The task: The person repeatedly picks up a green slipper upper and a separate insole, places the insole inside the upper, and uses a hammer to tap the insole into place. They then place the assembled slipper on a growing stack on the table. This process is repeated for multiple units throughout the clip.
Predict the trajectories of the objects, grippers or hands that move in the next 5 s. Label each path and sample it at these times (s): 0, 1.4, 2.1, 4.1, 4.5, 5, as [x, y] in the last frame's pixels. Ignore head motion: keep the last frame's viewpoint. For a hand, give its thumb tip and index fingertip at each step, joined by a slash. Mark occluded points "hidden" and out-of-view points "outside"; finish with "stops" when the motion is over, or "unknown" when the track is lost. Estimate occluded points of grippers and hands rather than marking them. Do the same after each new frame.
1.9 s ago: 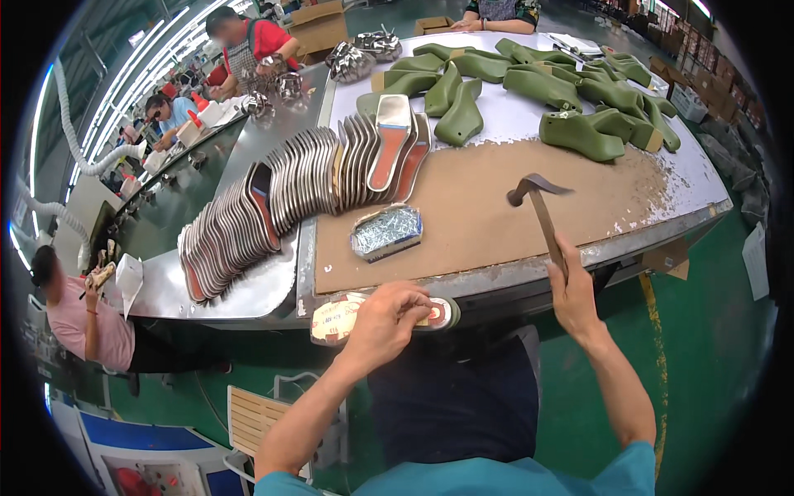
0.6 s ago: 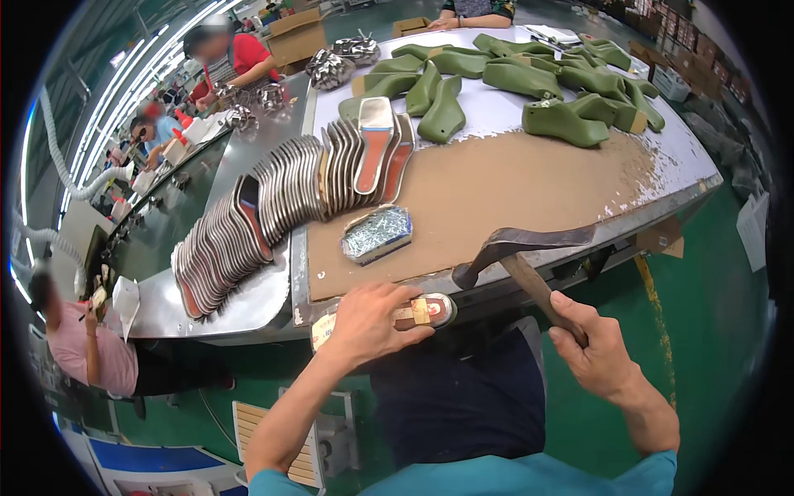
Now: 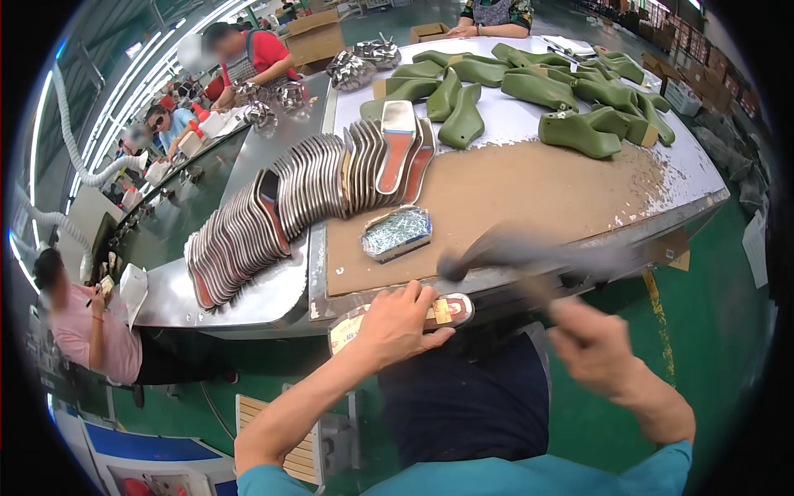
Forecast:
hammer with wooden handle: [536, 285] [532, 203] [533, 204] [527, 224] stops
green shoe last with insole: [401, 321] [352, 291] [178, 285] [171, 290] stops
green shoe last: [579, 134] [579, 134] [579, 134] [594, 169] [422, 241] [406, 298]
orange and cream insole: [395, 146] [395, 146] [395, 146] [456, 221] [421, 184] [390, 270]
left hand: [444, 334]/[429, 297] [383, 293]/[342, 240] [190, 303]/[176, 316] [467, 217]/[447, 209] [417, 232]/[462, 214] [319, 278]/[323, 220]
right hand: [549, 338]/[546, 295] [564, 242]/[554, 217] [576, 248]/[569, 226] [613, 173]/[611, 163] [507, 271]/[493, 231] [471, 318]/[467, 267]

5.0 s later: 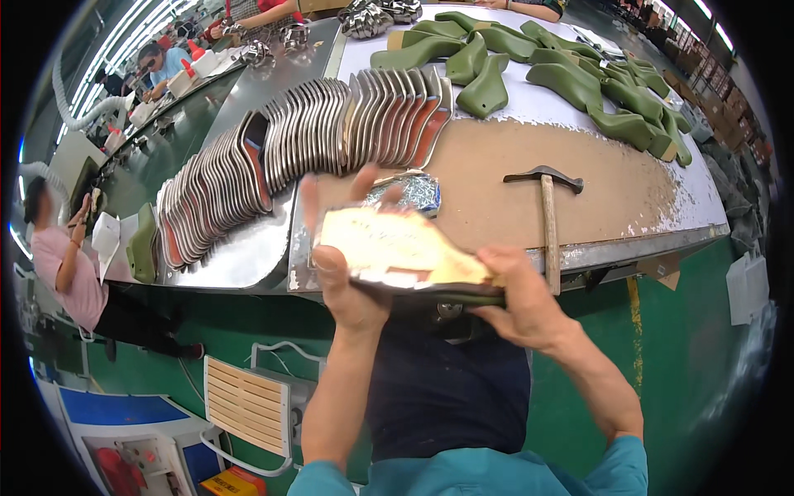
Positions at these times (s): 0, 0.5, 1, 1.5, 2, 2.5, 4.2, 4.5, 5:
hammer with wooden handle: [548, 221] [548, 221] [548, 221] [548, 221] [548, 221] [548, 221] [584, 305] [563, 288] [584, 292]
green shoe last: [416, 288] [385, 300] [378, 300] [380, 317] [385, 318] [382, 319] [397, 310] stops
orange and cream insole: [399, 250] [376, 318] [373, 319] [376, 301] [379, 303] [379, 302] [400, 304] [398, 301] [405, 307]
left hand: [311, 254]/[321, 176] [308, 315]/[293, 283] [305, 314]/[293, 282] [367, 202]/[370, 182] [390, 183]/[384, 181] [390, 189]/[392, 183] [458, 299]/[449, 295] [458, 311]/[441, 286] [428, 329]/[427, 282]
right hand: [475, 310]/[483, 255] [446, 322]/[428, 296] [441, 321]/[422, 297] [452, 318]/[431, 288] [447, 315]/[428, 290] [447, 315]/[429, 288] [567, 356]/[573, 319] [564, 345]/[575, 303] [577, 352]/[590, 311]

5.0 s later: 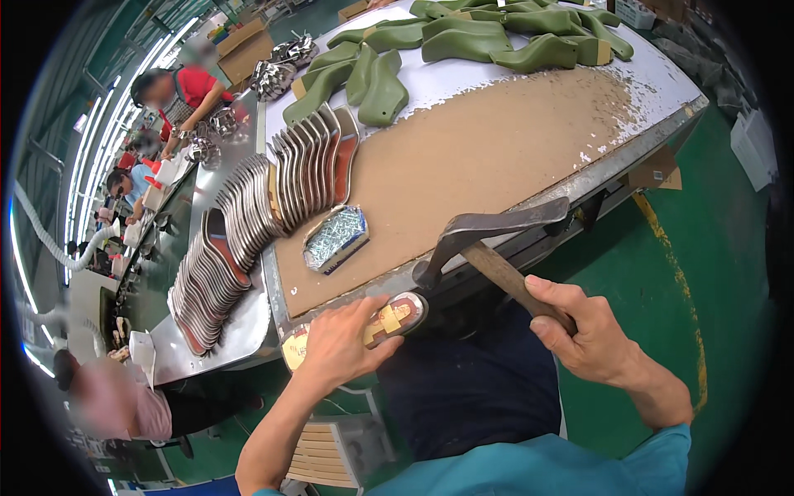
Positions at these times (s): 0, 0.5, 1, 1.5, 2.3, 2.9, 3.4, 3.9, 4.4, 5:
hammer with wooden handle: [496, 269] [461, 242] [438, 299] [488, 242] [479, 209] [490, 199] [489, 281] [510, 228] [442, 291] [469, 202]
left hand: [396, 341]/[381, 300] [407, 334]/[387, 301] [407, 332]/[386, 300] [405, 336]/[387, 299] [401, 342]/[390, 298] [403, 343]/[408, 294] [361, 365]/[355, 317] [364, 361]/[358, 315] [365, 359]/[359, 316] [352, 360]/[360, 311]
right hand: [536, 327]/[528, 281] [511, 320]/[484, 272] [499, 326]/[476, 290] [528, 306]/[520, 251] [517, 230]/[502, 208] [521, 213]/[501, 194] [515, 319]/[507, 275] [503, 307]/[497, 256] [489, 321]/[471, 272] [500, 227]/[484, 199]

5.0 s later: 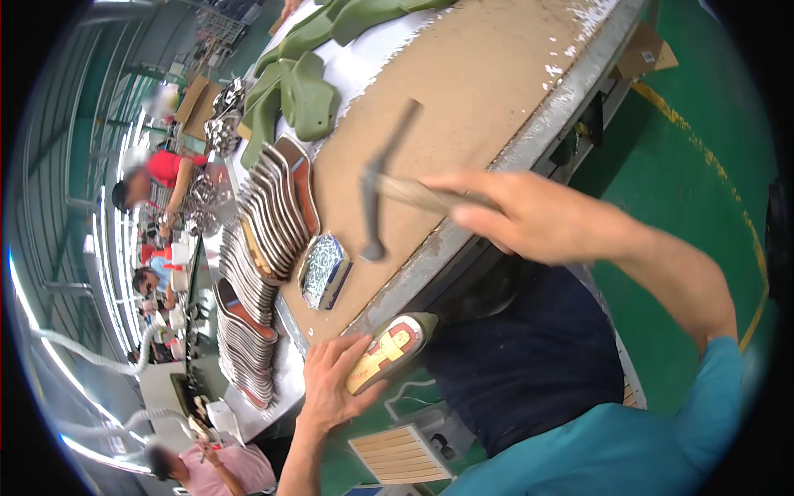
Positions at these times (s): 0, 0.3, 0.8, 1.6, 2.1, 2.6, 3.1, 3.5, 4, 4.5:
hammer with wooden handle: [419, 196] [403, 235] [569, 151] [513, 290] [545, 293] [427, 358] [413, 301] [436, 144] [458, 127] [487, 95]
green shoe last: [385, 360] [384, 358] [385, 363] [392, 356] [379, 350] [374, 359] [378, 353] [212, 392] [258, 405] [256, 400]
orange and cream insole: [376, 358] [374, 357] [375, 364] [383, 356] [372, 350] [370, 353] [375, 348] [234, 407] hidden hidden
left hand: [380, 384]/[368, 337] [380, 385]/[367, 342] [382, 388]/[364, 345] [394, 381]/[374, 339] [421, 357]/[410, 310] [393, 373]/[368, 333] [418, 357]/[398, 311] [199, 408]/[191, 403] [267, 412]/[271, 423] [270, 411]/[256, 411]
right hand: [464, 215]/[438, 183] [425, 237]/[396, 220] [561, 205]/[549, 182] [520, 336]/[531, 324] [560, 331]/[559, 321] [493, 364]/[478, 321] [491, 275]/[463, 237] [513, 139]/[481, 117] [528, 117]/[506, 98] [548, 92]/[536, 75]

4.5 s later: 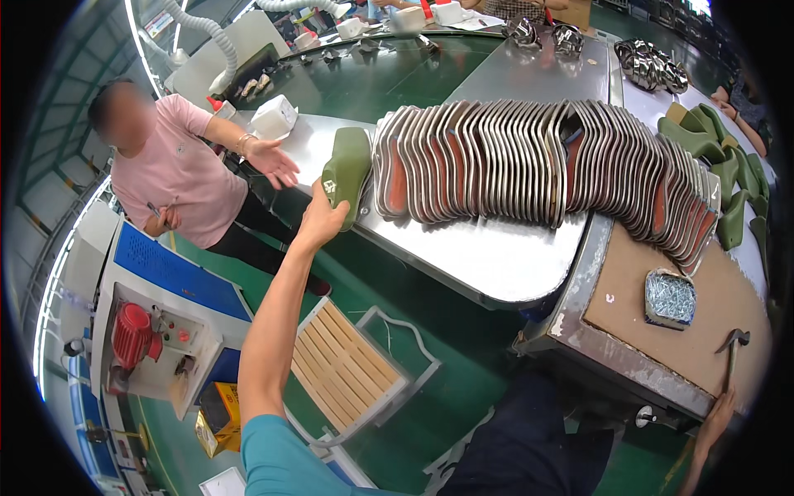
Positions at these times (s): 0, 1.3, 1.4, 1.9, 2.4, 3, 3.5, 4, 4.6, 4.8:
green shoe last: [733, 222] [733, 222] [733, 222] [731, 219] [738, 274] [686, 378] [613, 418] [619, 397] [620, 399] [638, 403]
orange and cream insole: [390, 171] [348, 141] [321, 125] [574, 230] [649, 282] [697, 310] [615, 394] [619, 374] [624, 380] [636, 392]
left hand: [342, 202]/[325, 177] [315, 158]/[310, 159] [303, 146]/[295, 146] [572, 280]/[556, 250] [655, 314]/[640, 278] [693, 339]/[697, 305] [582, 385]/[572, 341] [650, 284]/[648, 273] [673, 360]/[685, 336] [660, 396]/[661, 393]
right hand: [724, 396]/[730, 383] [708, 399]/[722, 379] [707, 397]/[721, 377] [724, 216]/[743, 219] [736, 271]/[745, 246] [649, 438]/[684, 394] [631, 427]/[658, 404] [625, 425]/[656, 401] [624, 426]/[653, 399] [672, 412]/[697, 385]

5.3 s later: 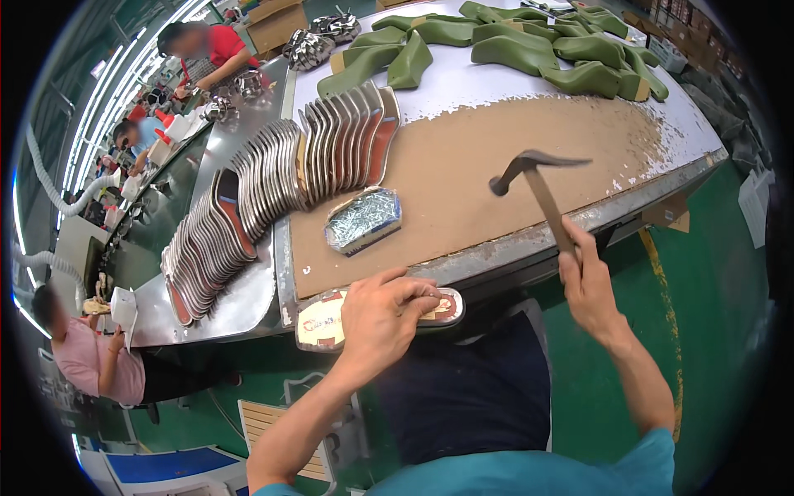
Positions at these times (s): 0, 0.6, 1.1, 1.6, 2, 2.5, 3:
hammer with wooden handle: [548, 206] [493, 297] [557, 278] [626, 259] [672, 229] [539, 292] [536, 303]
left hand: [430, 301]/[429, 297] [436, 305]/[430, 298] [426, 328]/[417, 285] [430, 333]/[415, 287] [416, 335]/[405, 300] stops
right hand: [564, 258]/[562, 222] [544, 348]/[531, 311] [566, 341]/[577, 292] [602, 336]/[625, 293] [632, 330]/[657, 282] [546, 343]/[545, 303] [540, 356]/[558, 317]

